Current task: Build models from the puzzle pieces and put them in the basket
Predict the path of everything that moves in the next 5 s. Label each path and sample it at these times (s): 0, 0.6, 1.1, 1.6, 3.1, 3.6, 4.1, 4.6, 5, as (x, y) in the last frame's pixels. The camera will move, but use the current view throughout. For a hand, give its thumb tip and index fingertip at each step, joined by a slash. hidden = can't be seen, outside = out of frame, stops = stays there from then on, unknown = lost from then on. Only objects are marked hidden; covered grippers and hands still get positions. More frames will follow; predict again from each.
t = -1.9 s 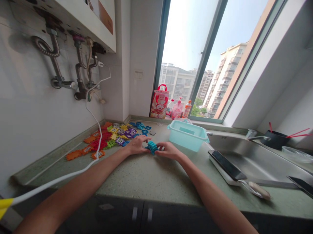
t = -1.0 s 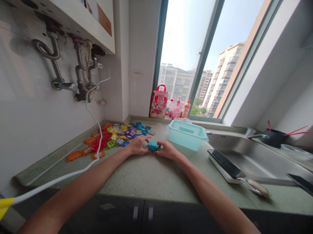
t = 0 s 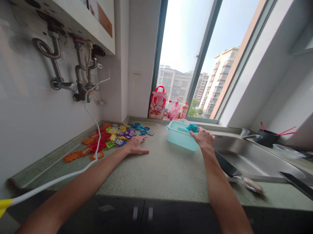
left hand: (148, 153)/(148, 137) (149, 152)/(147, 137) (143, 144)/(144, 138) (138, 135)/(141, 134) (149, 144)/(150, 142) (149, 145)/(149, 145) (150, 149)/(151, 144) stops
right hand: (191, 131)/(196, 131) (171, 133)/(173, 128) (173, 131)/(174, 127) (154, 153)/(157, 155) (155, 146)/(153, 142) (155, 149)/(153, 143) stops

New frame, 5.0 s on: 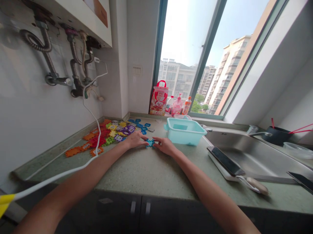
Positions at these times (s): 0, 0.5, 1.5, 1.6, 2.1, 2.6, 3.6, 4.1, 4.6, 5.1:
small stack of teal puzzle pieces: (151, 142) (151, 142) (149, 142) (149, 142) (150, 142) (162, 126) hidden hidden hidden hidden
stack of blue puzzle pieces: hidden hidden hidden hidden hidden (132, 143) (142, 149) stops
left hand: (149, 144)/(149, 139) (150, 145)/(151, 140) (149, 148)/(150, 138) (148, 148)/(150, 136) (145, 147)/(147, 134) (130, 128)/(131, 128) (145, 146)/(144, 142) (141, 138)/(144, 135) (142, 141)/(142, 138) (144, 142)/(148, 138)
right hand: (154, 145)/(151, 138) (154, 145)/(151, 140) (152, 144)/(150, 137) (152, 142)/(151, 137) (153, 144)/(154, 133) (164, 132)/(165, 120) (155, 139)/(151, 133) (154, 146)/(153, 143) (148, 148)/(150, 143) (145, 159)/(144, 153)

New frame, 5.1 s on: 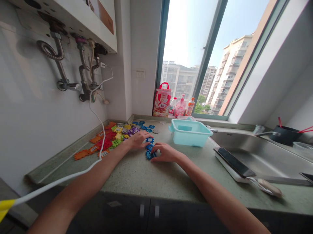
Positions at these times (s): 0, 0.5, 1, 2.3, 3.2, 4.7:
stack of blue puzzle pieces: (151, 153) (154, 153) (154, 146) (195, 123) hidden hidden
stack of blue puzzle pieces: hidden hidden hidden hidden (156, 142) (171, 150)
left hand: (150, 144)/(154, 140) (152, 147)/(155, 145) (145, 140)/(151, 137) (161, 133)/(157, 130) (153, 127)/(151, 125) (161, 147)/(160, 142)
right hand: (152, 161)/(151, 155) (157, 159)/(155, 154) (156, 147)/(157, 144) (193, 125)/(195, 123) (159, 144)/(158, 137) (172, 146)/(169, 145)

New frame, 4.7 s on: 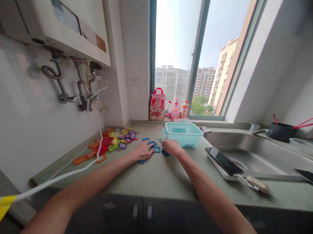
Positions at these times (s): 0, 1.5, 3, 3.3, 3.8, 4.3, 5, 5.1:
stack of blue puzzle pieces: (165, 152) (155, 148) (154, 150) (159, 138) (189, 128) hidden hidden hidden
blue puzzle piece: (142, 161) (132, 162) stops
blue puzzle piece: hidden hidden (144, 150) (144, 150) (144, 150) (142, 149) (134, 161) (136, 160)
left hand: (155, 150)/(155, 145) (147, 158)/(153, 144) (142, 149)/(146, 144) (142, 149)/(146, 144) (142, 149)/(146, 145) (140, 144)/(144, 142) (137, 142)/(141, 142) (137, 143)/(140, 142)
right hand: (165, 148)/(163, 148) (155, 150)/(153, 146) (154, 154)/(152, 149) (160, 141)/(157, 136) (186, 128)/(189, 124) (143, 156)/(141, 150) (132, 168)/(131, 162) (135, 166)/(133, 162)

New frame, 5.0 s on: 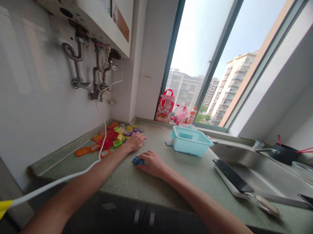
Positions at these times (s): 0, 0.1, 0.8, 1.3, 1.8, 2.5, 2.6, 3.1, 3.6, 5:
blue puzzle piece: (138, 161) (140, 161) (199, 137) hidden hidden hidden hidden hidden hidden hidden
blue puzzle piece: (141, 161) (143, 161) (201, 137) hidden hidden hidden hidden hidden hidden hidden
stack of purple puzzle pieces: hidden hidden hidden hidden hidden (154, 144) (155, 146) (157, 149) (157, 149) (151, 134)
stack of purple puzzle pieces: hidden hidden (128, 143) (128, 143) (128, 144) (129, 144) (128, 145) (134, 150) (139, 141) (138, 131)
left hand: (143, 141)/(147, 141) (143, 141)/(146, 141) (131, 131)/(133, 129) (132, 134)/(131, 134) (139, 141)/(138, 137) (129, 142)/(129, 142) (128, 145)/(128, 144) (132, 154)/(132, 149) (138, 144)/(139, 139) (142, 132)/(138, 128)
right hand: (138, 168)/(137, 161) (141, 166)/(139, 161) (198, 136)/(200, 134) (165, 145)/(163, 145) (166, 147)/(163, 147) (156, 153)/(154, 145) (156, 153)/(155, 148) (158, 152)/(159, 152) (159, 152)/(159, 152) (151, 135)/(152, 135)

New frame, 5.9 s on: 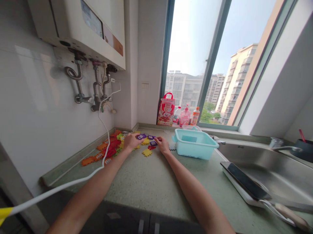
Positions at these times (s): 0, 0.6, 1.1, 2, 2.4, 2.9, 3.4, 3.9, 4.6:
stack of purple puzzle pieces: (153, 138) (157, 142) (160, 148) hidden hidden hidden hidden hidden hidden
stack of purple puzzle pieces: (140, 137) (142, 138) (144, 138) (152, 147) (156, 143) hidden hidden hidden hidden
purple puzzle piece: hidden (150, 137) (150, 137) (150, 137) (150, 137) (150, 137) hidden hidden (155, 152)
yellow puzzle piece: (147, 152) (147, 152) (147, 152) hidden hidden (145, 139) stops
red puzzle piece: (152, 148) (152, 148) (152, 148) (152, 148) (152, 148) (145, 146) hidden hidden (140, 145)
left hand: (143, 138)/(140, 134) (144, 142)/(142, 136) (146, 142)/(144, 136) (152, 151)/(153, 144) (155, 155)/(157, 145) (146, 147)/(148, 147) (160, 141)/(156, 137) (159, 161)/(164, 161) (139, 140)/(141, 140)
right hand: (155, 138)/(155, 139) (156, 145)/(156, 143) (160, 151)/(159, 148) (165, 147)/(162, 140) (162, 145)/(157, 143) (196, 134)/(198, 130) (162, 143)/(162, 142) (163, 151)/(158, 147) (152, 158)/(153, 152)

